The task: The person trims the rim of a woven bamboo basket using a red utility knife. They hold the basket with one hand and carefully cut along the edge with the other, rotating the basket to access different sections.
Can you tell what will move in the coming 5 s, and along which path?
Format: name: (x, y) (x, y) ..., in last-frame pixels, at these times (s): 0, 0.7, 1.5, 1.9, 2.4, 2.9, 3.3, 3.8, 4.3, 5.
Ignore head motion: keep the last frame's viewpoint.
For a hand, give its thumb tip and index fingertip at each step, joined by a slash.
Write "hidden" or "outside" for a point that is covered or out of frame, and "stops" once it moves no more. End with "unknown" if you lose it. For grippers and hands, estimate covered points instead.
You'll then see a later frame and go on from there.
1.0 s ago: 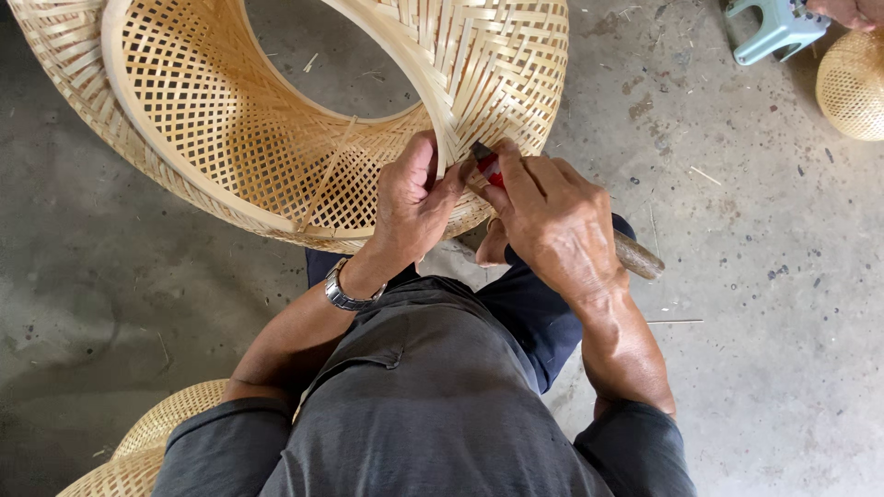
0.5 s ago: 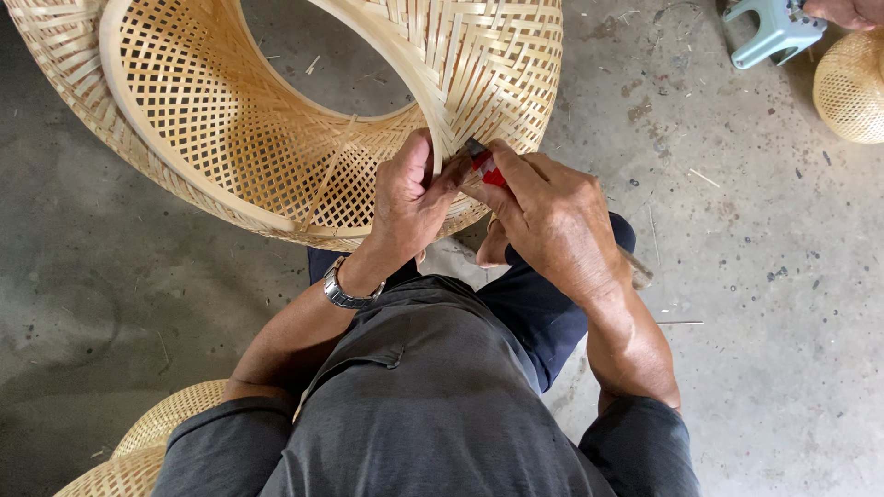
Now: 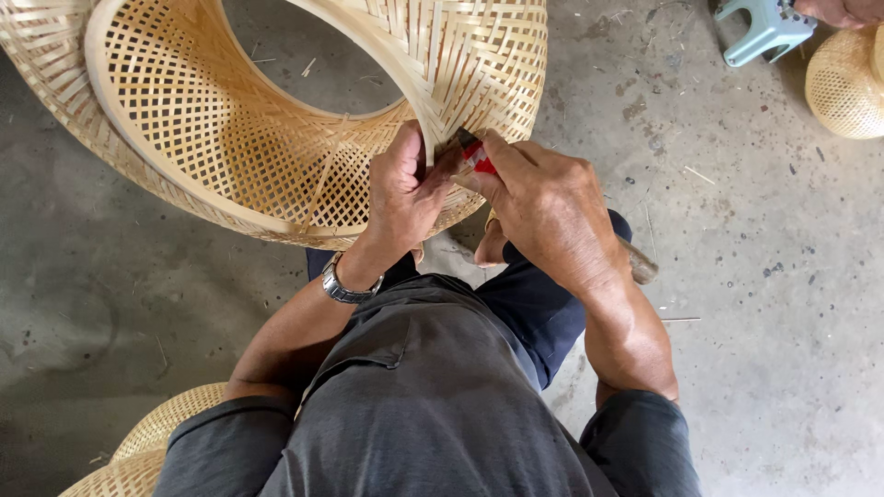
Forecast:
red knife with wooden handle: (547, 202) (523, 212) (522, 204) (537, 204) (531, 212) (535, 206) (527, 203) (524, 199) (548, 191) (535, 192)
left hand: (458, 151)/(452, 126) (437, 149)/(435, 120) (431, 147)/(437, 123) (435, 146)/(439, 124) (438, 146)/(439, 124) (437, 147)/(441, 124) (439, 151)/(447, 128) (435, 146)/(432, 102) (424, 143)/(425, 131) (439, 146)/(414, 101)
right hand: (466, 187)/(491, 137) (477, 199)/(483, 147) (461, 196)/(460, 140) (474, 207)/(465, 136) (464, 195)/(472, 138) (468, 192)/(470, 134) (461, 189)/(464, 136) (462, 201)/(463, 135) (517, 143)/(541, 103) (510, 151)/(536, 107)

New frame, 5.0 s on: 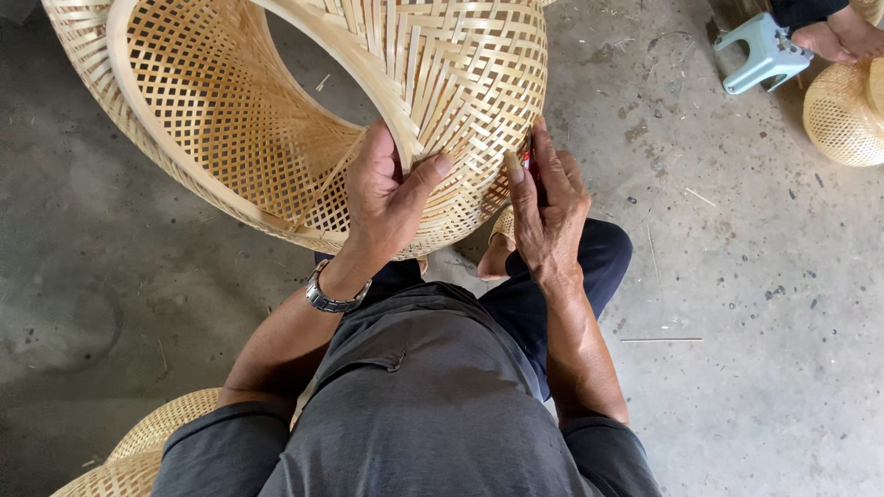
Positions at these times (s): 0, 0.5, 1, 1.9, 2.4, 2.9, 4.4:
large woven bamboo basket: (304, 99) (342, 90) (322, 64) (291, 81) (287, 82) (287, 84) (332, 84)
red knife with wooden handle: (536, 204) (546, 201) (516, 206) (490, 205) (487, 206) (519, 211) (504, 254)
left hand: (445, 156)/(423, 112) (378, 65)/(417, 44) (432, 66)/(449, 41) (450, 111)/(452, 71) (450, 113)/(453, 77) (429, 118)/(433, 81) (466, 152)/(466, 92)
right hand: (513, 163)/(540, 123) (498, 157)/(549, 97) (491, 162)/(504, 120) (461, 162)/(523, 114) (463, 163)/(522, 113) (494, 162)/(546, 119) (497, 208)/(501, 184)

